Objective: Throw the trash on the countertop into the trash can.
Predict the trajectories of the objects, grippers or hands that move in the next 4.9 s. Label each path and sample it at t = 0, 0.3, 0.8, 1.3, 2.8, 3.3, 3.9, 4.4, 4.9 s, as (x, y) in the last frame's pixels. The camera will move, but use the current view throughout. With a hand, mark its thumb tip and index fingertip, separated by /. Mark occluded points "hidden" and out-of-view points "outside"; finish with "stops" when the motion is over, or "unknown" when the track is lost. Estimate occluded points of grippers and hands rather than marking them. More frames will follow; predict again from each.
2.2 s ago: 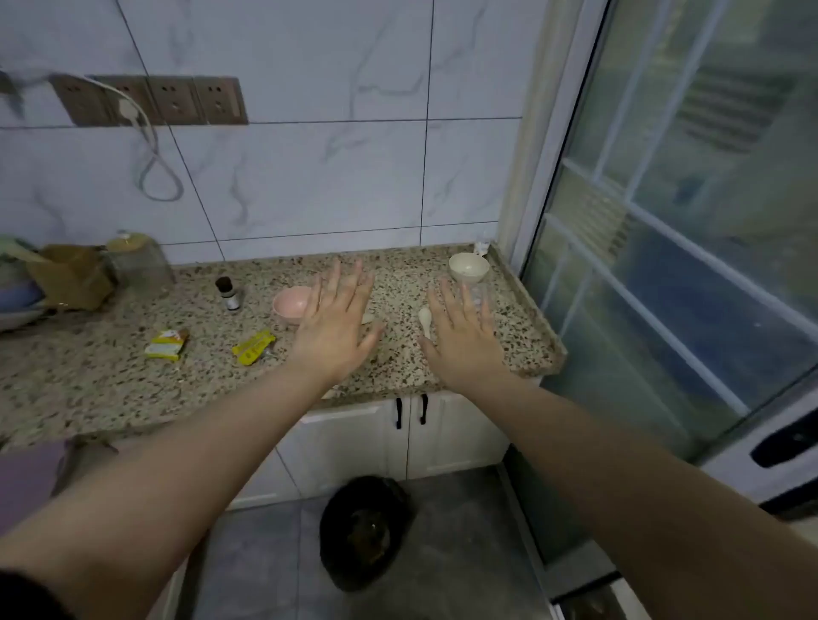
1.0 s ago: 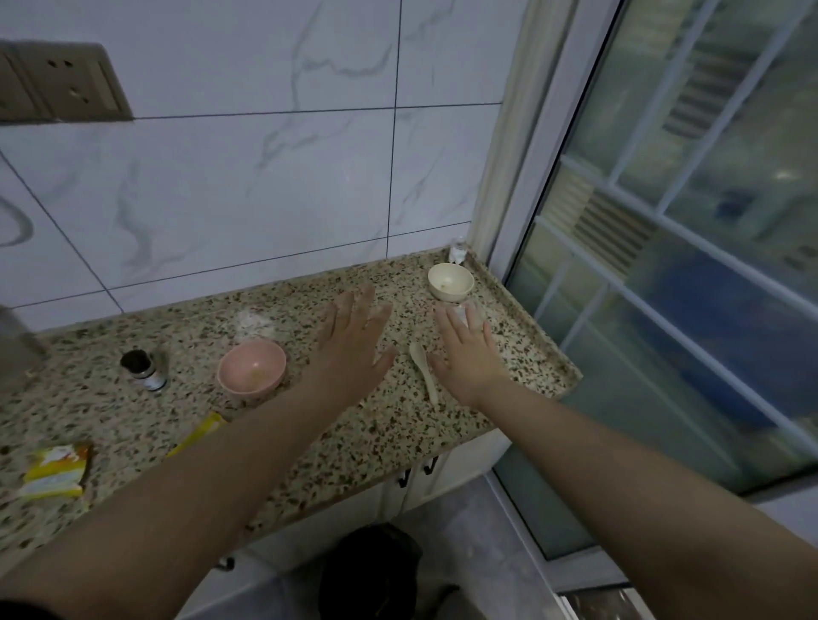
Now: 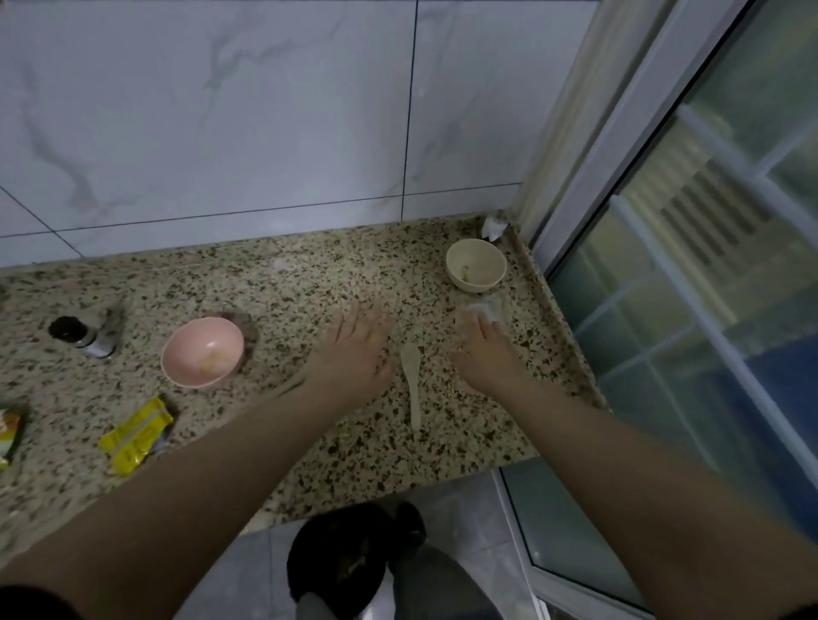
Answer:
clear plastic wrapper: (483, 311) (483, 311) (455, 329) (390, 308) (312, 414) (323, 495) (366, 555) (348, 547) (348, 547)
yellow wrapper: (137, 433) (137, 433) (137, 433) (137, 433) (159, 423) (265, 550) (329, 572) (328, 560) (328, 560)
left hand: (397, 352)/(390, 310) (416, 350)/(420, 323) (371, 354)/(388, 347) (295, 378)/(293, 369) (126, 477)/(111, 442) outside/(234, 603) (327, 606)/(316, 600) (314, 601)/(315, 594) outside
right hand: (454, 348)/(470, 309) (469, 338)/(476, 295) (456, 342)/(453, 308) (386, 327)/(383, 287) (276, 459)/(294, 443) (306, 582)/(322, 560) (345, 591)/(355, 584) (344, 600)/(351, 583) outside

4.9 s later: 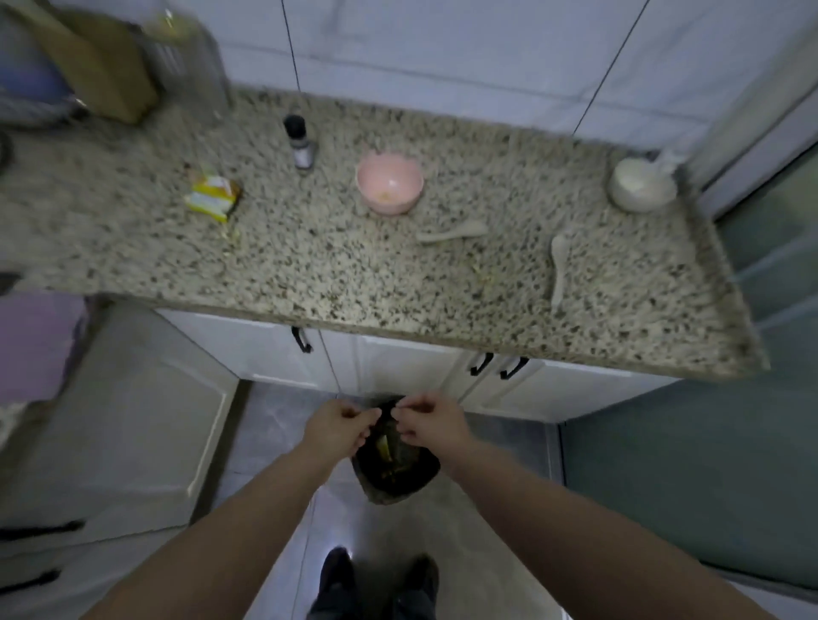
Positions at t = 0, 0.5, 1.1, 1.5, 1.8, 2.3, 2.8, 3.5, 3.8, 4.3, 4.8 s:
yellow and white snack packet: (213, 197) (213, 197) (213, 197) (218, 194) (209, 190) (232, 180) (334, 287) (418, 434) (410, 443) hidden hidden
left hand: (375, 417)/(368, 432) (275, 350)/(278, 351) (178, 224)/(180, 228) (199, 188)/(186, 175) (196, 183)/(192, 179) (217, 171)/(227, 184) (312, 289)/(308, 277) (388, 429)/(391, 418) (395, 441)/(398, 434) (383, 444)/(388, 440) (407, 377)/(408, 370)
right hand: (395, 414)/(399, 414) (334, 319)/(327, 315) (241, 226)/(244, 224) (220, 190)/(248, 172) (198, 179)/(220, 167) (231, 178)/(264, 166) (348, 287)/(360, 288) (431, 430)/(433, 430) (421, 447)/(419, 447) (414, 460)/(430, 457) (440, 384)/(447, 378)

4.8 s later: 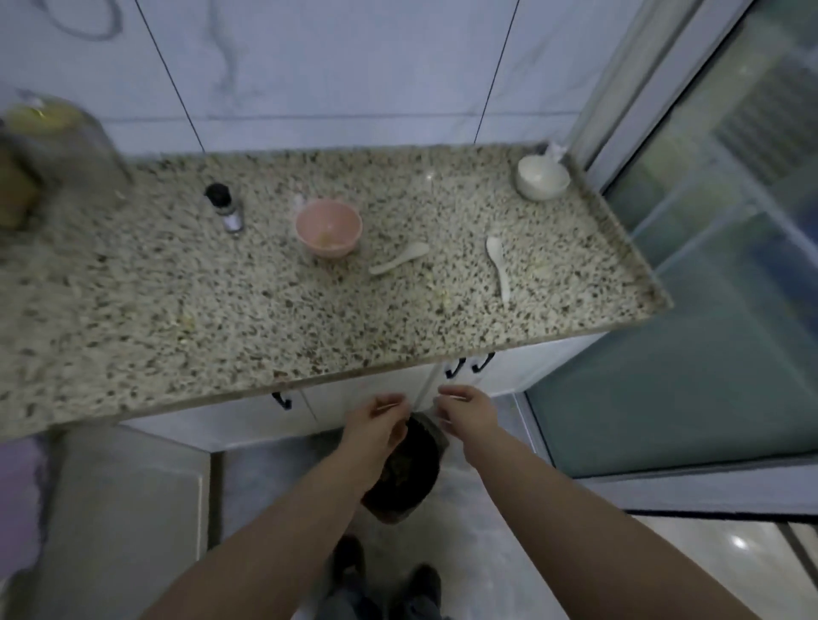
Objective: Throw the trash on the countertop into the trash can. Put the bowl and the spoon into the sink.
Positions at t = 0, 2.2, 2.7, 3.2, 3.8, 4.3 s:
pink bowl: (329, 228) hidden (402, 196) (343, 210) outside outside
cream bowl: (542, 178) (542, 178) (538, 178) (463, 169) (211, 321) outside

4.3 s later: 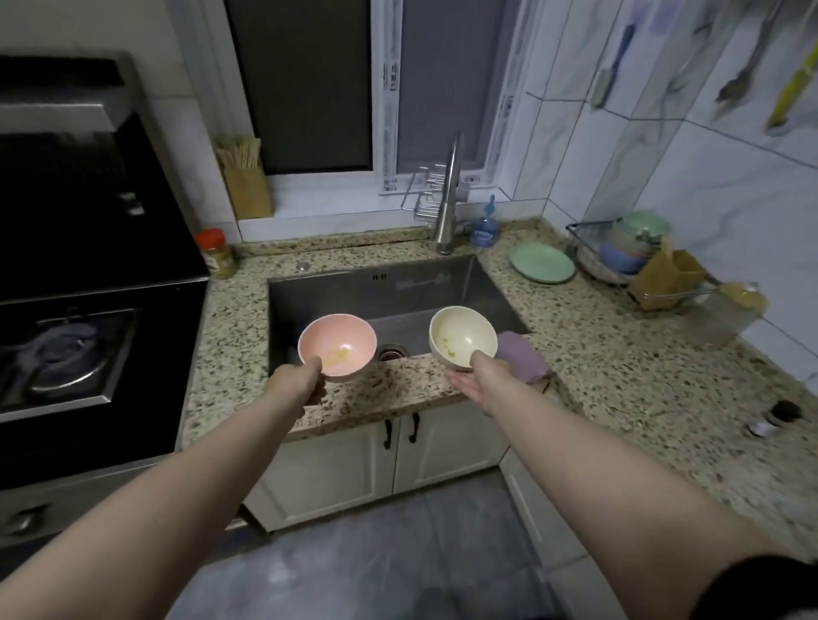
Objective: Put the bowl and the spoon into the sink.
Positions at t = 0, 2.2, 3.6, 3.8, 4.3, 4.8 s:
pink bowl: (337, 345) (426, 331) hidden hidden hidden hidden
cream bowl: (463, 337) (463, 318) hidden hidden hidden hidden
left hand: (316, 364)/(324, 386) (427, 328)/(430, 332) outside outside outside outside
right hand: (469, 363)/(463, 365) (471, 321)/(474, 325) outside outside outside outside

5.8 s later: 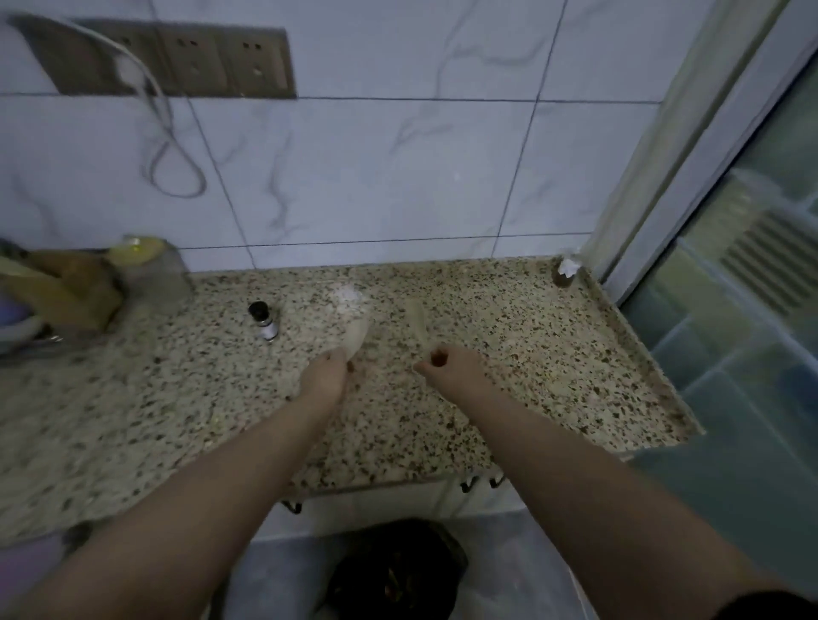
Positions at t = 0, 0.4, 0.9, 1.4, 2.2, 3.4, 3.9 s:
white plastic spoon: (355, 337) (105, 447) outside outside outside hidden outside
white plastic spoon: (419, 327) (207, 395) outside outside outside outside outside
left hand: (331, 353)/(343, 367) (103, 498)/(130, 486) outside outside outside outside outside
right hand: (416, 362)/(425, 367) (207, 434)/(223, 448) outside outside outside outside outside

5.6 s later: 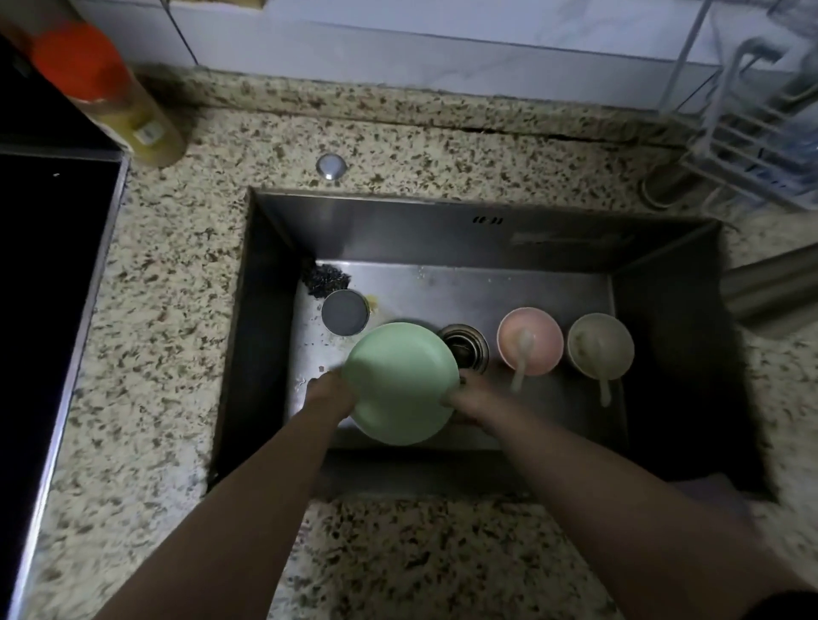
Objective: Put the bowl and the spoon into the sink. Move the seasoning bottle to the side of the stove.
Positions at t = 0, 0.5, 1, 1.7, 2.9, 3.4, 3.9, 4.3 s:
green plate: (400, 382) (408, 386) (407, 420) hidden hidden hidden hidden hidden
left hand: (341, 389)/(342, 381) (359, 388)/(361, 385) (409, 339)/(407, 339) (777, 592)/(760, 605) outside outside outside outside
right hand: (446, 402)/(442, 387) (442, 403)/(448, 396) (515, 372)/(520, 360) outside outside unknown

